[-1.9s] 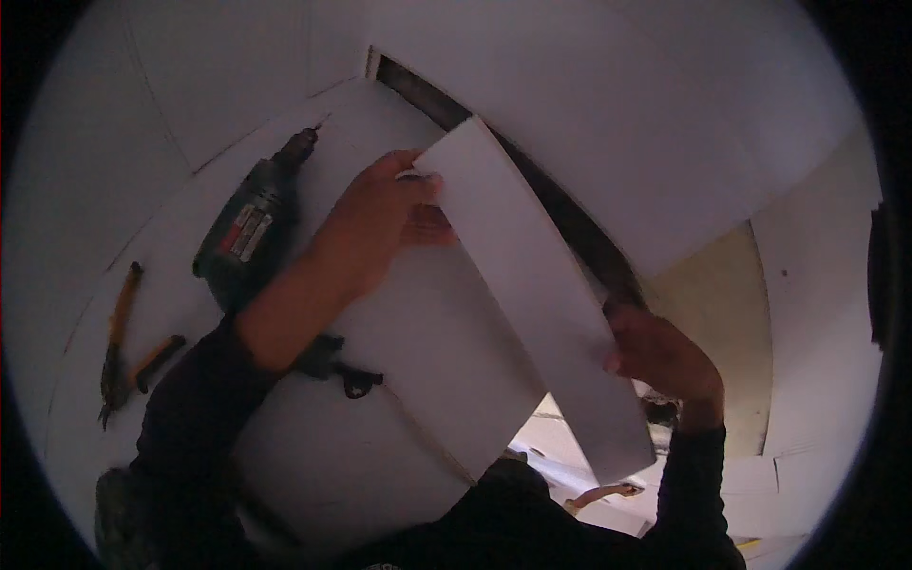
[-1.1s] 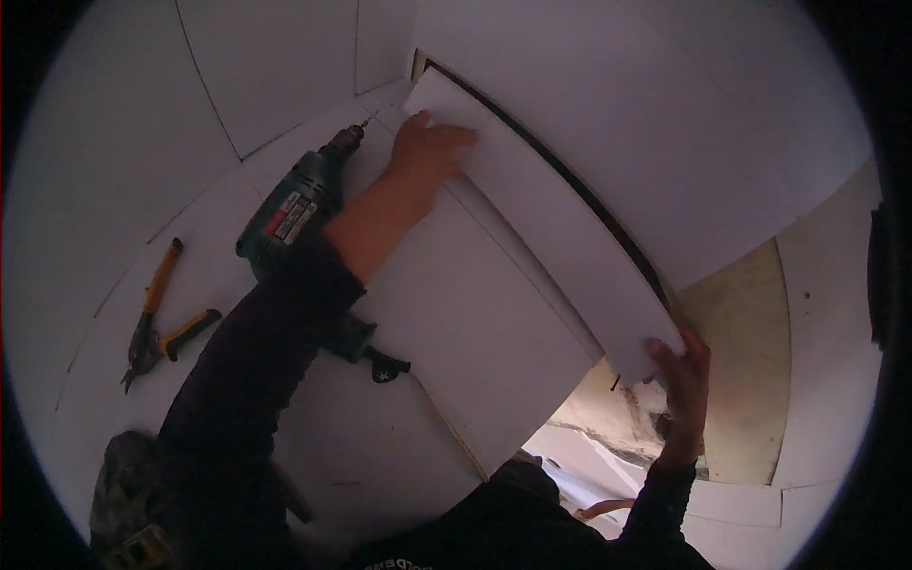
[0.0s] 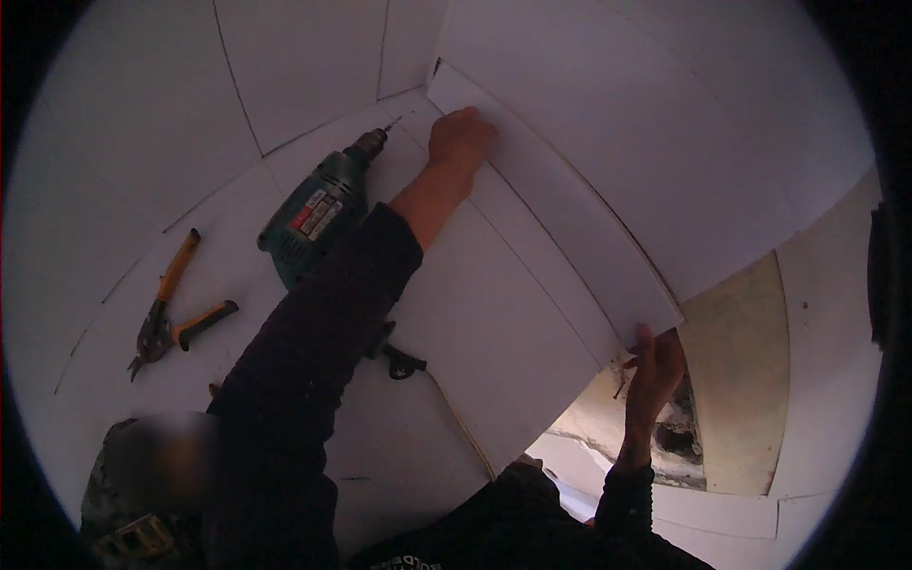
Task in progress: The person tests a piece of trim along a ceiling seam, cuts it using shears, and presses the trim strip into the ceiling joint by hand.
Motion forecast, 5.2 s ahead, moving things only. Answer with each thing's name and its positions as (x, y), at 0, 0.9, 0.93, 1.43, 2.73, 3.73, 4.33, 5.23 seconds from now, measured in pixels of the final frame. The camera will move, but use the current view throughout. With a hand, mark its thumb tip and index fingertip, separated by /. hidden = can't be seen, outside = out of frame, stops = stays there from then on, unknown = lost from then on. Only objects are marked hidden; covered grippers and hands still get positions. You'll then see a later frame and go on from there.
narrow white board: (567, 202) (566, 209) (564, 210) (571, 207) (564, 197) (571, 191) (557, 174) (526, 179)
left hand: (496, 133)/(482, 117) (491, 164)/(456, 99) (490, 166)/(456, 99) (500, 159)/(464, 98) (495, 136)/(457, 89) (539, 120)/(533, 97) (471, 103)/(465, 90) (418, 83)/(411, 65)
right hand: (645, 328)/(646, 344) (633, 324)/(642, 321) (634, 324)/(642, 321) (638, 323)/(648, 314) (638, 330)/(645, 315) (640, 313)/(636, 314) (640, 308)/(639, 298) (616, 334)/(629, 306)

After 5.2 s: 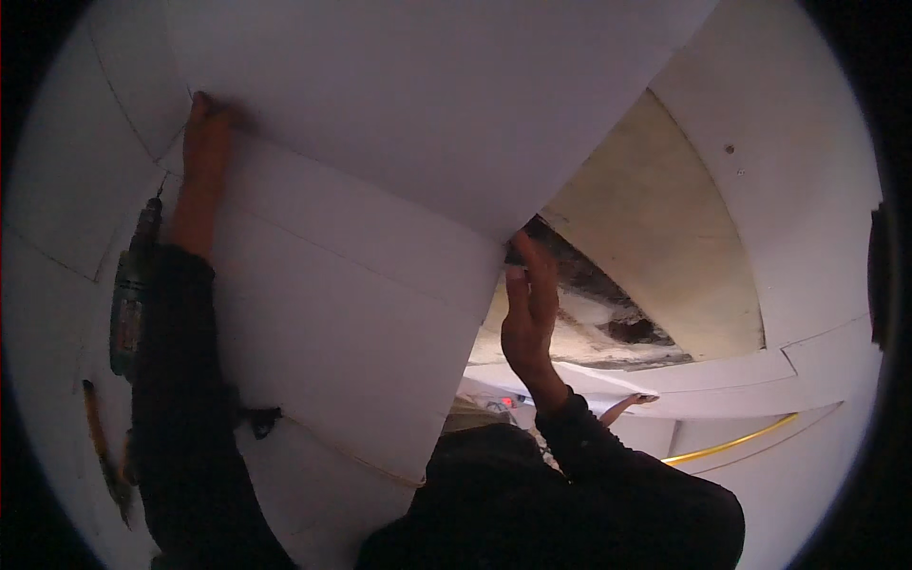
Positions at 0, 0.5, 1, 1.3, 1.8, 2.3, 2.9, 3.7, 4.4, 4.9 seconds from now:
left hand: (228, 111)/(218, 95) (234, 106)/(219, 96) (232, 109)/(222, 99) (236, 106)/(228, 93) (230, 104)/(216, 90) (231, 87)/(230, 87) (236, 89)/(228, 88) (248, 89)/(236, 91) (249, 92)/(238, 93) (249, 103)/(248, 88)
right hand: (514, 272)/(516, 238) (546, 269)/(552, 222) (550, 239)/(555, 188) (604, 238)/(598, 191) (566, 258)/(554, 225) (510, 283)/(510, 245) (596, 231)/(603, 175) (660, 182)/(686, 118) (657, 60)/(707, 51) (605, 168)/(641, 106)

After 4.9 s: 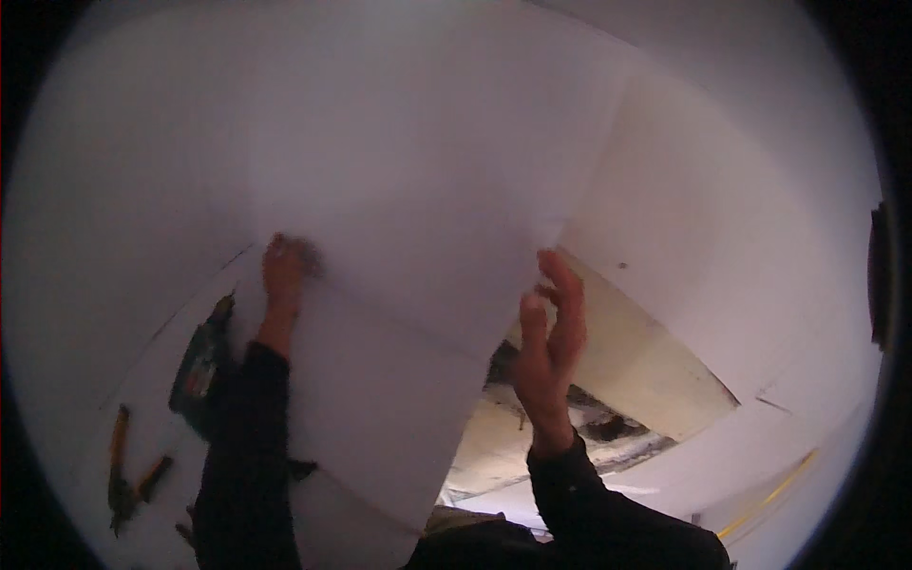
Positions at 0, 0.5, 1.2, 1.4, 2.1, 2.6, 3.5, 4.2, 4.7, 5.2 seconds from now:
left hand: (294, 241)/(292, 228) (312, 254)/(307, 238) (293, 248)/(287, 245) (290, 239)/(273, 222) (286, 248)/(276, 227) (278, 234)/(274, 224) (253, 217)/(265, 213) (481, 488)/(476, 477) (476, 496)/(447, 483) (479, 476)/(461, 466)
right hand: (528, 300)/(549, 257) (497, 377)/(502, 346) (502, 376)/(503, 347) (501, 379)/(503, 349) (500, 376)/(501, 351) (505, 382)/(509, 355) (510, 421)/(504, 431) (540, 561)/(545, 562) (534, 568)/(541, 565) (533, 560)/(531, 566)

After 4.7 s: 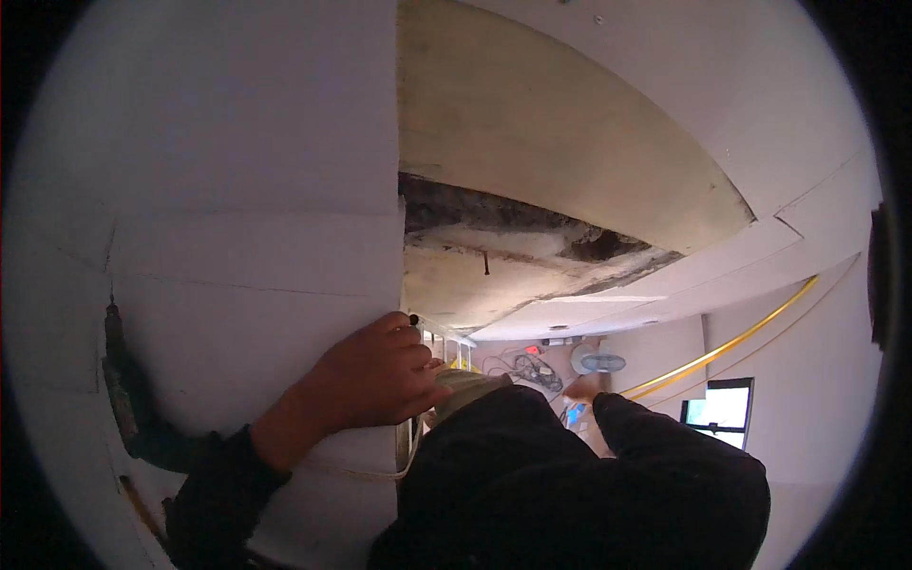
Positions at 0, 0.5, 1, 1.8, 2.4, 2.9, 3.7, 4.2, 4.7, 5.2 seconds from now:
left hand: (445, 396)/(404, 392) (438, 372)/(412, 364) (426, 329)/(400, 327) (446, 356)/(440, 346) (436, 432)/(429, 421) (425, 420)/(433, 402) (247, 371)/(251, 347) (239, 374)/(240, 352) (237, 373)/(236, 351) (244, 374)/(252, 348)
right hand: (560, 401)/(566, 395) (555, 396)/(556, 402) (536, 388)/(537, 391) (447, 274)/(434, 278) (410, 203)/(399, 204) (405, 205)/(401, 198) (517, 324)/(520, 326) (587, 375)/(590, 375) (568, 390)/(570, 373) (561, 378)/(567, 373)

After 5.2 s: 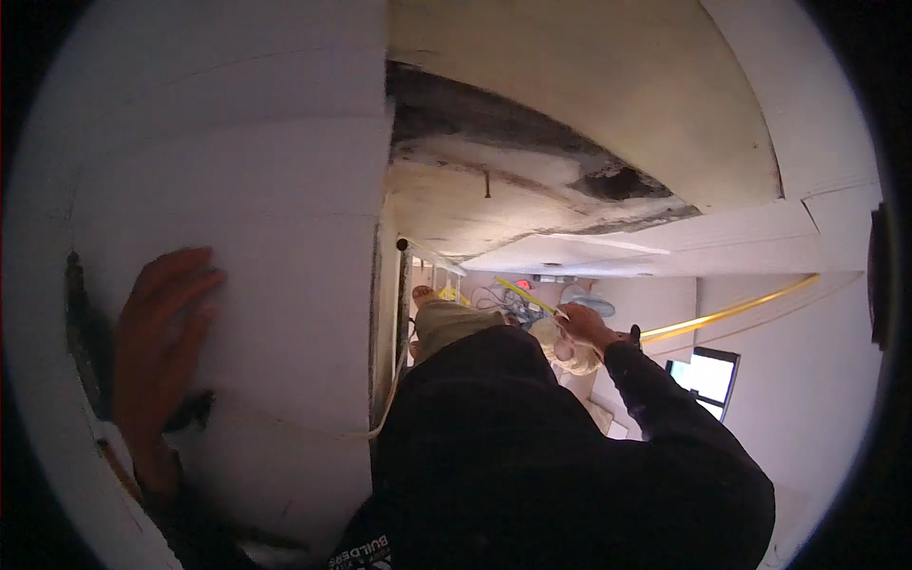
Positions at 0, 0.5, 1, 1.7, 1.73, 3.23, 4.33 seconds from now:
long white trim strip: hidden (550, 253) outside hidden hidden outside (538, 3)
left hand: (200, 315)/(209, 283) (213, 304)/(219, 278) (441, 187)/(444, 135) outside outside unknown
right hand: (555, 319)/(561, 314) (557, 237)/(543, 251) outside unknown

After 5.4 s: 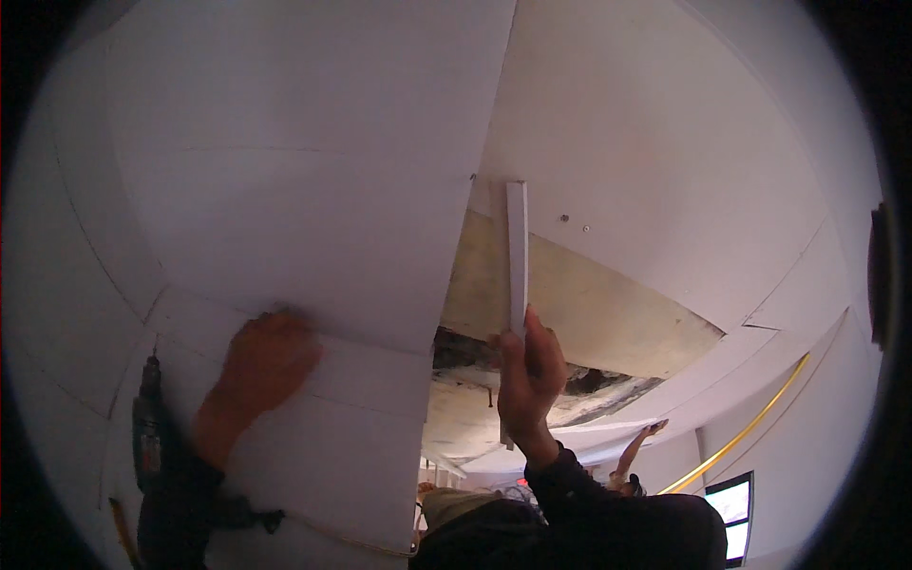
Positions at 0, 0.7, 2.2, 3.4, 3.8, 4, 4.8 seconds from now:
long white trim strip: (516, 325) (513, 270) (507, 178) (532, 144) (522, 152) (511, 184) (498, 213)
left hand: (314, 359)/(310, 335) (287, 364)/(276, 337) (288, 369)/(280, 339) (288, 370)/(281, 338) (286, 371)/(281, 339) (284, 366)/(279, 334) (279, 366)/(275, 333)
right hand: (506, 339)/(522, 310) (508, 282)/(523, 250) (515, 148)/(536, 119) (538, 86)/(563, 64) (523, 77)/(558, 41) (520, 136)/(558, 78) (486, 240)/(528, 187)

